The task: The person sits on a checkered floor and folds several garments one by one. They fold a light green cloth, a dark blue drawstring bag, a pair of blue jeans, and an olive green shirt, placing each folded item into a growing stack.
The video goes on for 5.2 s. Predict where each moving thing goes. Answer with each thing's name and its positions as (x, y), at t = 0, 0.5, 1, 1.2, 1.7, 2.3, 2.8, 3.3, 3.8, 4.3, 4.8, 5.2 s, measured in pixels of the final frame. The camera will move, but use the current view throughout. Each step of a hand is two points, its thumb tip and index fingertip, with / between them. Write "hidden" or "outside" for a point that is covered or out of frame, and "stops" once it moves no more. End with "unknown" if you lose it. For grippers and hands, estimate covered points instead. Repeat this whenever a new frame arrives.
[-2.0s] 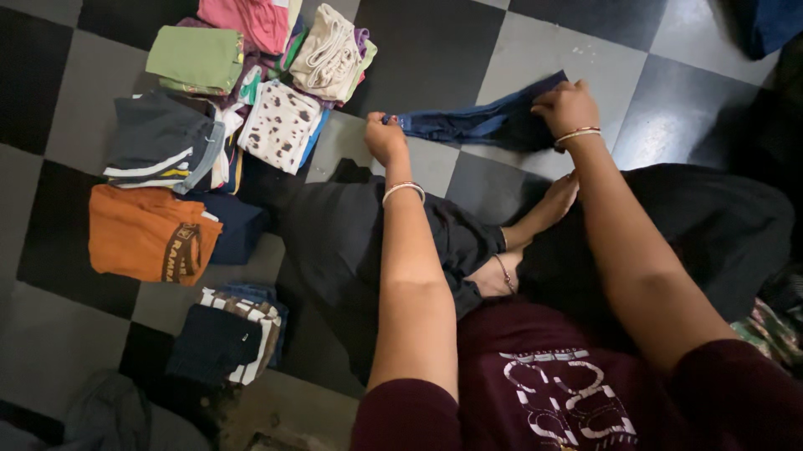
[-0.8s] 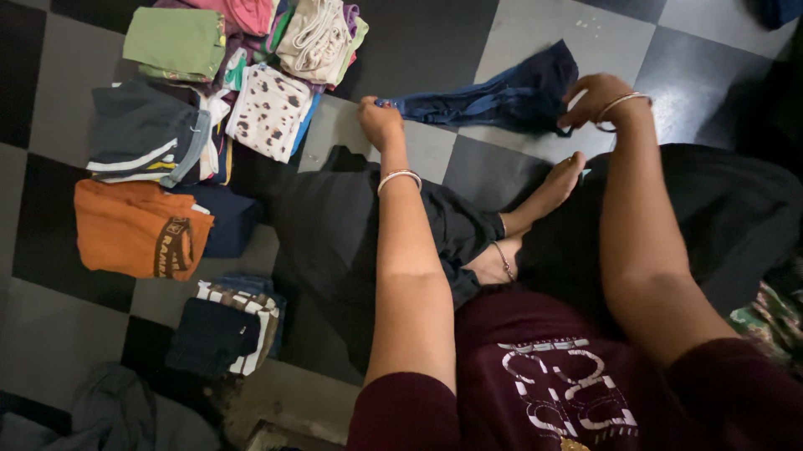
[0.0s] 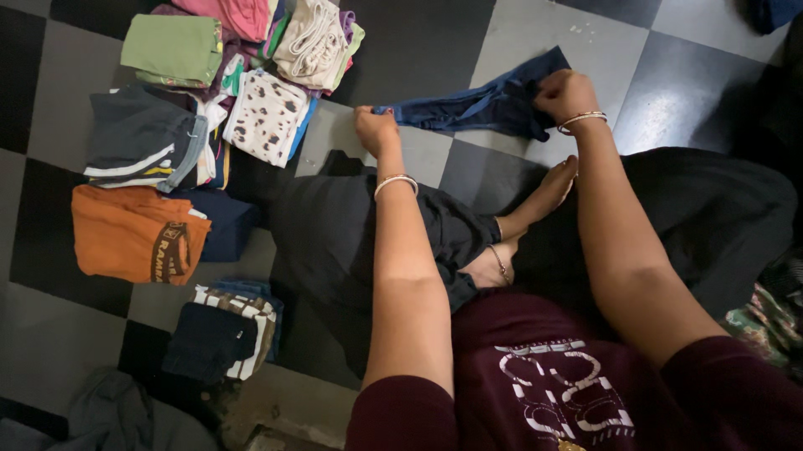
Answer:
small dark blue cloth item: (483, 106) (470, 110) (518, 121) (481, 104) (515, 89) (478, 100) (469, 96) (497, 91) (473, 91) (475, 78) (461, 93) (450, 105)
left hand: (389, 108)/(375, 111) (384, 92)/(375, 99) (521, 60)/(506, 46) (532, 71)/(529, 52) (494, 91)/(463, 101) (459, 86)/(439, 85) (502, 108)/(494, 76) (487, 128)/(463, 94) (441, 110)/(432, 92) (483, 120)/(478, 83) (495, 130)/(485, 85) (465, 97)/(448, 89)
right hand: (542, 101)/(543, 96) (509, 108)/(511, 98) (528, 86)/(532, 68) (544, 65)/(544, 55) (560, 64)/(565, 43) (513, 72)/(517, 65) (507, 78)/(501, 75) (534, 78)/(538, 74) (515, 90)/(525, 85) (474, 95)/(476, 74) (489, 90)/(495, 60) (492, 106)/(500, 84)

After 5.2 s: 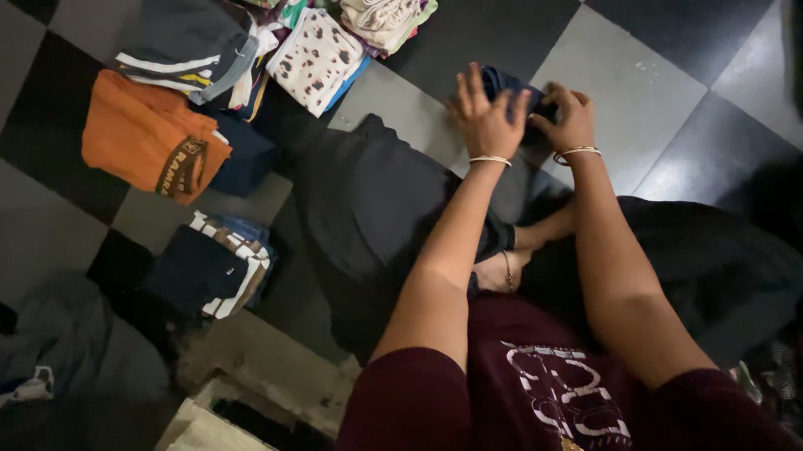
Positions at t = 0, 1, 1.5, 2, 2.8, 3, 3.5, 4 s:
small dark blue cloth item: (518, 95) outside hidden hidden outside stops
blue jeans: hidden hidden hidden hidden hidden hidden outside (779, 37)
left hand: (521, 99)/(505, 87) outside unknown
right hand: (535, 118)/(549, 99) (510, 120)/(524, 86) (499, 134)/(506, 100) (495, 131)/(502, 96) (735, 66)/(763, 50) (782, 78)/outside (748, 68)/(801, 56) (547, 100)/(569, 75)

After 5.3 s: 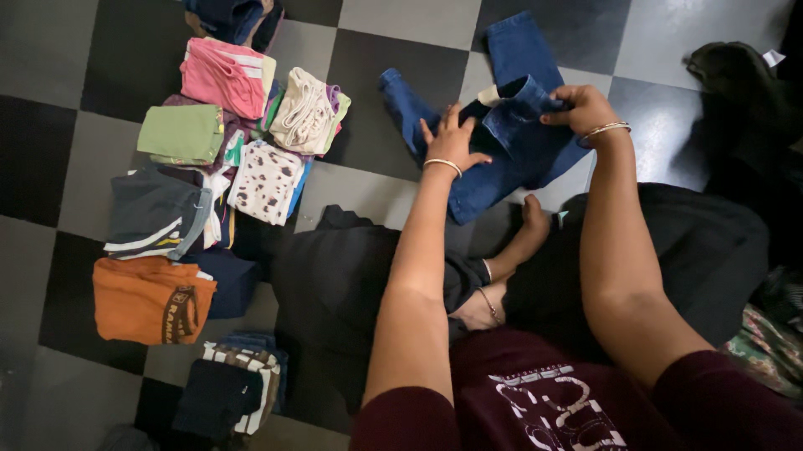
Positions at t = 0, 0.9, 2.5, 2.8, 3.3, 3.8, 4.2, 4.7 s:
blue jeans: (502, 138) (509, 134) hidden (499, 100) (513, 102) (514, 114) (509, 115) (504, 108)
left hand: (488, 161)/(472, 116) (505, 142)/(491, 122) unknown
right hand: (543, 123)/(546, 112) (565, 95)/(568, 86) (764, 29)/(770, 18) (705, 43)/(702, 34) (466, 173)/(460, 152) (491, 163)/(504, 118) (557, 123)/(609, 89) (598, 117)/(637, 117)

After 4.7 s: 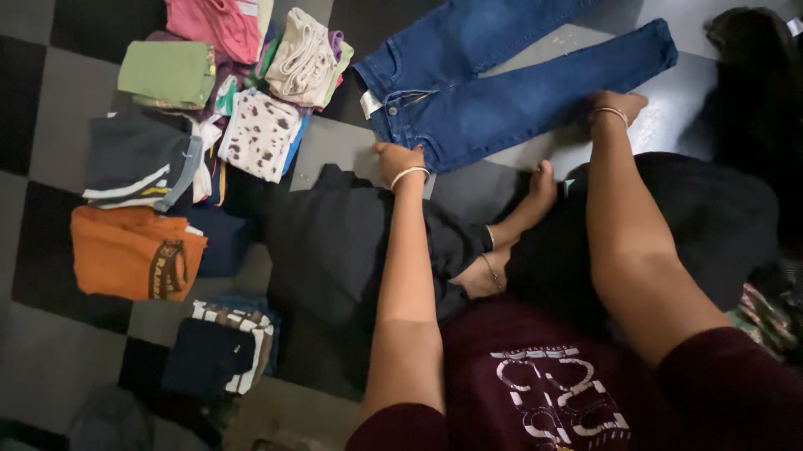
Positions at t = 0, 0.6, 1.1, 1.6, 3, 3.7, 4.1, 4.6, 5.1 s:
blue jeans: (502, 81) (496, 99) (486, 100) (481, 93) (502, 99) (514, 127) (506, 129) (502, 123) (461, 134)
left hand: (419, 146)/(380, 148) (365, 138)/(378, 146) (385, 148)/(358, 155) (366, 121)/(336, 127) (334, 79)/(324, 99) (365, 106)/(344, 125) (402, 133)/(379, 116) (511, 174)/(495, 137) (515, 187)/(502, 163)
right hand: (595, 92)/(633, 92) (619, 36)/(622, 18) (605, 36)/(630, 27) (599, 58)/(636, 42) (685, 4)/(692, 24) (672, 48)/(686, 50) (631, 94)/(644, 89) (640, 61)/(668, 27) (399, 113)/(401, 87)

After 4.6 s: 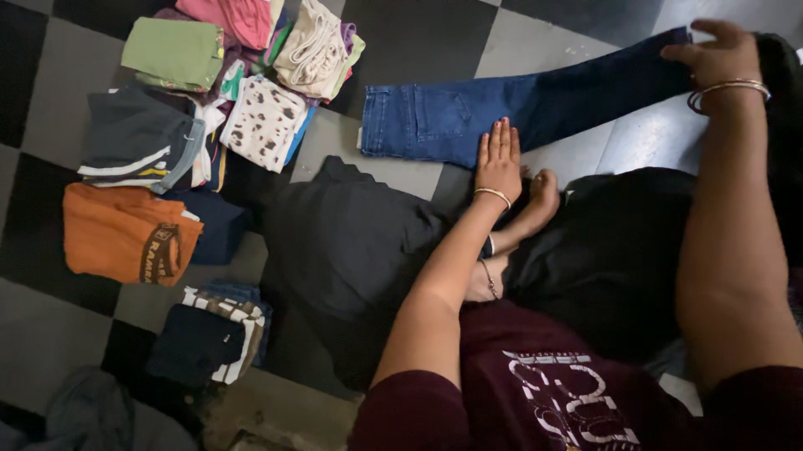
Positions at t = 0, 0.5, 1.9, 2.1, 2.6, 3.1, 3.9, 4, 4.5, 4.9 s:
blue jeans: (521, 110) (478, 118) (452, 120) (483, 115) (502, 101) (477, 89) (473, 98) (471, 98) (307, 160) (220, 293)
left hand: (524, 163)/(511, 124) (526, 177)/(515, 152) (417, 119)/(380, 130) (442, 93)/(419, 103) (559, 136)/(535, 101) (494, 152)/(505, 119) (481, 105)/(445, 107) (483, 99)/(429, 106) (288, 174)/(270, 153) (209, 308)/(211, 304)
right hand: (666, 56)/(696, 23) (420, 91)/(425, 64) (469, 105)/(461, 85) (482, 99)/(462, 83) (574, 42)/(565, 41) (487, 97)/(499, 63) (509, 80)/(513, 57) (504, 79)/(506, 55) (498, 93)/(496, 85) (492, 122)/(492, 113)

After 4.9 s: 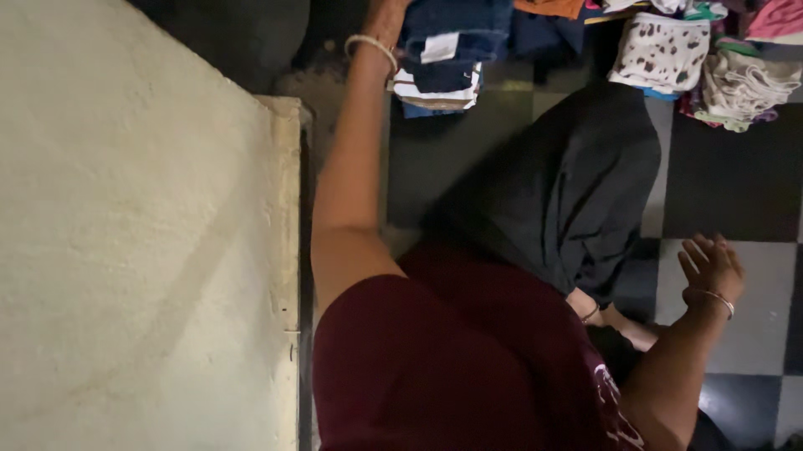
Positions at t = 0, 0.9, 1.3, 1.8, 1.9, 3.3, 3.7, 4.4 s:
blue jeans: (454, 28) (453, 24) (452, 22) outside stops
right hand: (724, 241)/(717, 236) (746, 238)/(737, 231) (742, 237)/(732, 232) (730, 234)/(725, 226) (727, 236)/(725, 229) (756, 328)/(792, 335) (729, 349)/(746, 357) outside

